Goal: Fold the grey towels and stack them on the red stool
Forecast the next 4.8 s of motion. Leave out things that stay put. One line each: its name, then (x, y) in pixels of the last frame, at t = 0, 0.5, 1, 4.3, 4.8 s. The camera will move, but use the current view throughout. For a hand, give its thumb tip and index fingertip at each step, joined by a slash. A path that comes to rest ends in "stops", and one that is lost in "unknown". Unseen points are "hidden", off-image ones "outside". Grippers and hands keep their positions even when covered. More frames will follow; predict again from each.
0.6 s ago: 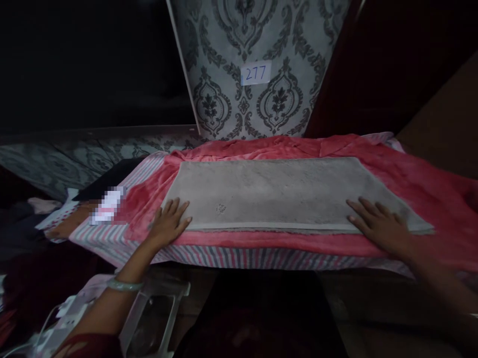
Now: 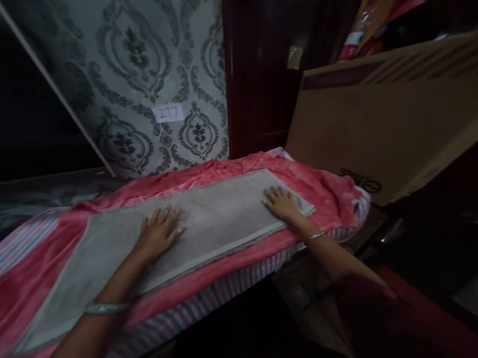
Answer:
left hand: (177, 232)/(176, 217) (184, 233)/(183, 217) (185, 234)/(183, 218) (136, 221)/(131, 213) (91, 290)/(91, 271)
right hand: (266, 202)/(267, 192) (288, 193)/(292, 193) unknown

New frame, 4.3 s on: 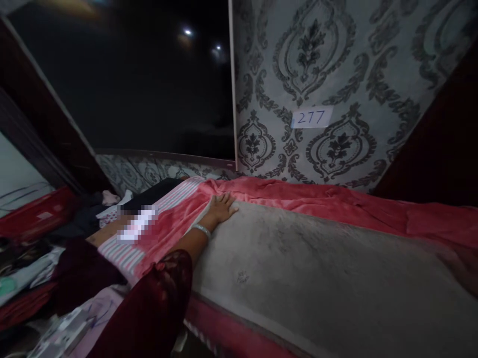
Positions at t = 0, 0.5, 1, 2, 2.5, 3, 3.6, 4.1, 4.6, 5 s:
grey towel: (329, 273) (329, 273) (311, 308) (326, 333) (405, 330) (389, 306) (402, 313) (401, 312) (386, 303) (386, 303)
left hand: (237, 209)/(235, 198) (198, 247)/(201, 231) (183, 246)/(186, 241) (193, 238)/(200, 232) (315, 291)/(329, 287) unknown

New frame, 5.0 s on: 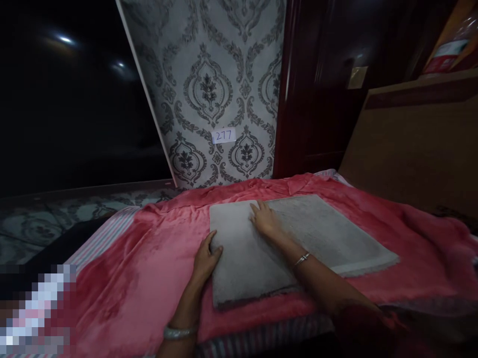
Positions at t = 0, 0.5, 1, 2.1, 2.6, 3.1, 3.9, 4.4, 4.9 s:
grey towel: (285, 241) (285, 241) (285, 241) (285, 241) (285, 241) (285, 241) (287, 239) (251, 250) (240, 254)
left hand: (220, 247)/(215, 232) (221, 247)/(213, 231) (222, 269)/(216, 243) (240, 222)/(235, 212) (257, 224)/(257, 214) (216, 235)/(214, 238) (226, 221)/(223, 220) unknown
right hand: (251, 218)/(250, 206) (245, 226)/(248, 216) (247, 256)/(248, 236) (228, 286)/(224, 257) (227, 285)/(224, 256) (228, 293)/(225, 263) (244, 276)/(228, 258) (185, 286)/(177, 267) (179, 300)/(183, 268)

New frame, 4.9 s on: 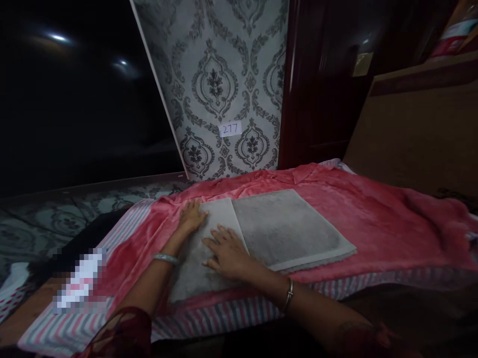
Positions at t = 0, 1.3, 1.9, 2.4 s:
left hand: (206, 214)/(200, 202) (231, 214)/(229, 204) (211, 226)/(206, 216) (190, 235)/(187, 237)
right hand: (200, 271)/(201, 247) (317, 221)/(318, 213) stops

